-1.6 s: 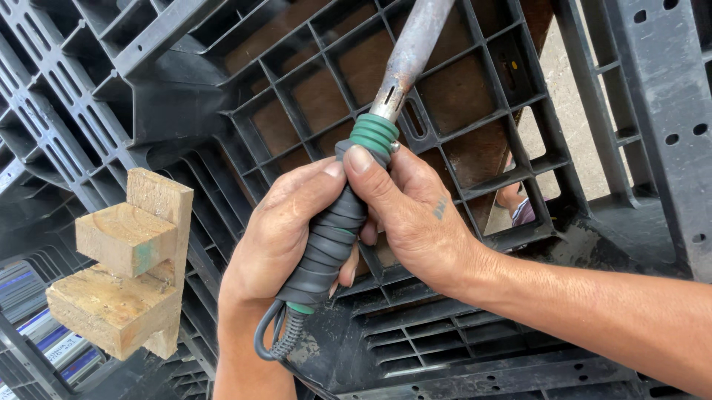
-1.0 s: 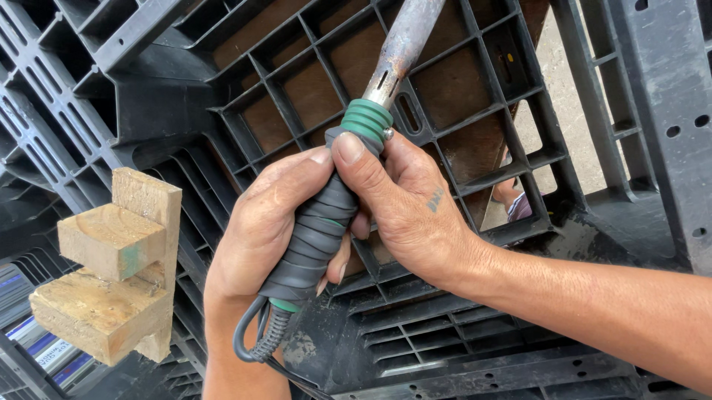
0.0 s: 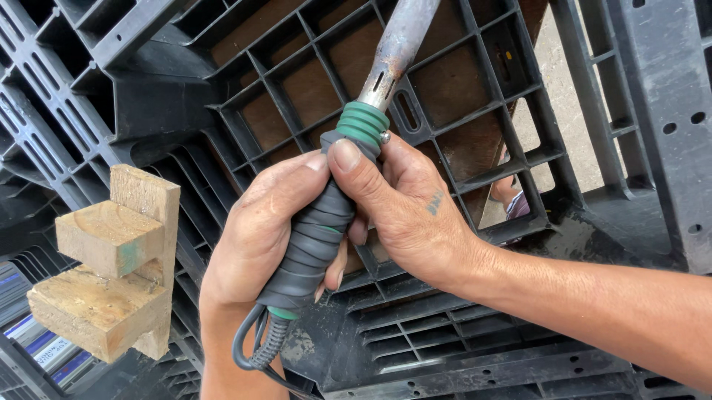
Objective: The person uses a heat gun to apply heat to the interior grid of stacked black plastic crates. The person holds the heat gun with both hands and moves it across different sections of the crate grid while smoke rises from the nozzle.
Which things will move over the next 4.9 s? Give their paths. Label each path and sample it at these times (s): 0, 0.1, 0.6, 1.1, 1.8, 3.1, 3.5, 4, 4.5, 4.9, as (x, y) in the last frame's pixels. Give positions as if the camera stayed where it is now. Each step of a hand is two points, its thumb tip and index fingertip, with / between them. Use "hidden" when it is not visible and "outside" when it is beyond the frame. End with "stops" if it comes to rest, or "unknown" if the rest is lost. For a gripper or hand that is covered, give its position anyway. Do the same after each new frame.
heat tool with green and black handle: (362, 124) (362, 125) (355, 119) (354, 146) (488, 179) (556, 117) (520, 125) (524, 130) stops
left hand: (310, 156)/(363, 178) (313, 154)/(362, 178) (301, 146)/(350, 172) (320, 187)/(366, 219) (542, 275)/(472, 189) (615, 251)/(536, 154) (566, 253)/(492, 164) (567, 263)/(501, 165) (569, 265)/(505, 171) (571, 268)/(508, 176)
right hand: (342, 153)/(331, 173) (345, 153)/(333, 173) (337, 146)/(327, 167) (344, 177)/(344, 199) (502, 176)/(468, 189) (577, 105)/(538, 127) (539, 115)/(511, 136) (540, 125)/(511, 135) (543, 127)/(520, 133) (545, 129)/(522, 137)

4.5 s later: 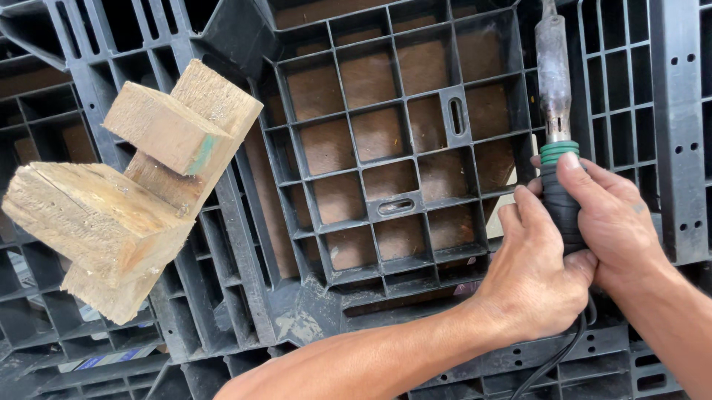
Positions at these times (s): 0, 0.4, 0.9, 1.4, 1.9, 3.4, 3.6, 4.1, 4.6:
heat tool with green and black handle: (558, 154) (560, 153) (564, 153) (560, 157) (564, 152) (570, 154) (558, 145) (567, 147) (578, 150)
left hand: (590, 259)/(533, 185) (592, 261)/(533, 190) (599, 260)/(541, 187) (603, 264)/(542, 195) (603, 259)/(538, 188) (616, 262)/(546, 194) (600, 252)/(537, 192) (614, 253)/(540, 193) (628, 263)/(550, 197)
right hand: (568, 155)/(537, 162) (571, 156)/(540, 165) (574, 157)/(544, 164) (572, 160)/(543, 166) (576, 153)/(546, 161) (575, 159)/(551, 165) (565, 149)/(540, 161) (577, 149)/(548, 158) (588, 153)/(557, 161)

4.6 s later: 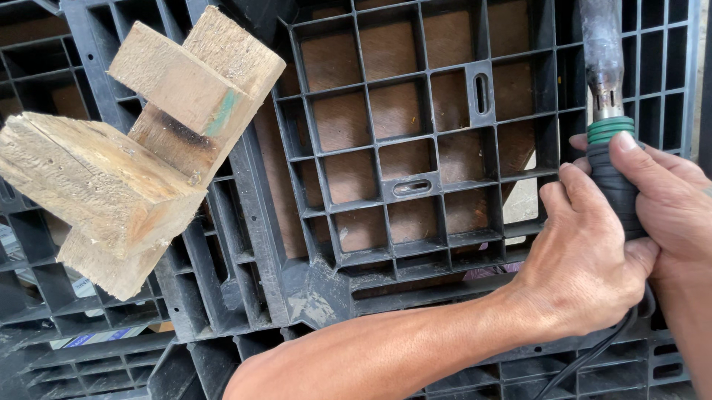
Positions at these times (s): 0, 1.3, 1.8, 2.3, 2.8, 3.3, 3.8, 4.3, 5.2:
heat tool with green and black handle: (610, 131) (620, 143) (620, 121) (633, 123) (640, 114) (642, 120) (635, 112) (603, 105) (607, 113)
left hand: (657, 248)/(574, 180) (687, 261)/(591, 193) (690, 251)/(586, 169) (705, 262)/(603, 182) outside/(610, 178) outside/(610, 183) (710, 249)/(601, 170) (674, 227)/(571, 149) (674, 240)/(569, 161)
right hand: (620, 134)/(582, 143) (638, 145)/(588, 158) (632, 132)/(584, 144) (649, 145)/(594, 150) (641, 118)/(587, 130) (639, 120)/(587, 132) (651, 128)/(590, 139) (618, 118)/(570, 131) (628, 130)/(576, 135)

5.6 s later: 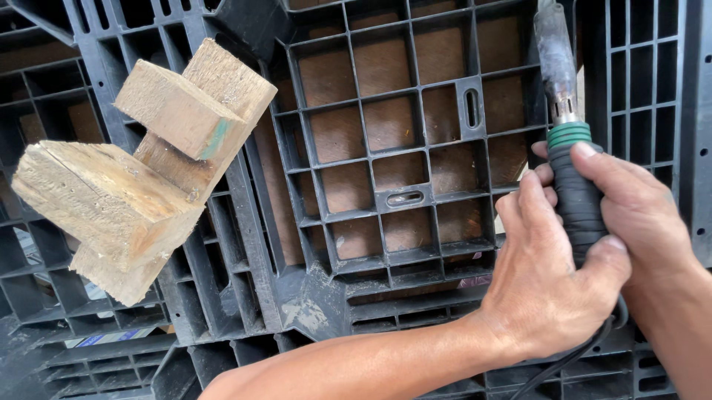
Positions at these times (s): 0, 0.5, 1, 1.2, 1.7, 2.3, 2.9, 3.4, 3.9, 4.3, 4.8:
left hand: (621, 252)/(539, 172) (599, 233)/(527, 161) (617, 243)/(547, 164) (615, 238)/(544, 164) (619, 242)/(540, 160) (612, 242)/(542, 164) (614, 244)/(540, 161) (609, 240)/(532, 159) (616, 250)/(533, 162) (607, 243)/(531, 162) (604, 241)/(528, 162)
right hand: (580, 147)/(544, 149) (566, 144)/(544, 142) (587, 146)/(558, 145) (580, 143)/(550, 144) (580, 143)/(552, 145) (579, 142)/(549, 145) (579, 141)/(548, 145) (575, 139)/(546, 142) (582, 143)/(551, 142) (579, 139)/(547, 141) (572, 142)/(542, 145)

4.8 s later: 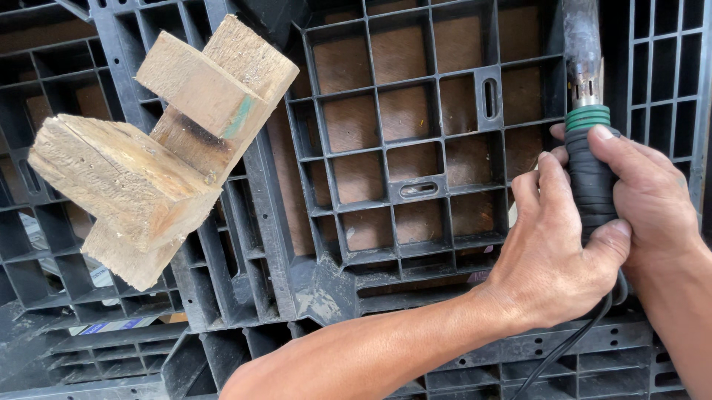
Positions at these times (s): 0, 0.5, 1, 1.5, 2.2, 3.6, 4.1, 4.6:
heat tool with green and black handle: (587, 119) (588, 122) (591, 125) (600, 125) (601, 123) (616, 132) (619, 139) (624, 134)
left hand: (630, 232)/(549, 153) (630, 233)/(550, 149) (634, 236)/(553, 157) (646, 245)/(566, 157) (653, 246)/(565, 158) (667, 258)/(576, 172) (671, 262)/(580, 178) (676, 257)/(581, 175)
right hand: (597, 131)/(563, 136) (597, 133)/(565, 133) (601, 135)/(565, 137) (611, 140)/(574, 138) (620, 135)/(570, 135) (627, 148)/(584, 146) (627, 152)/(582, 153) (629, 152)/(593, 154)

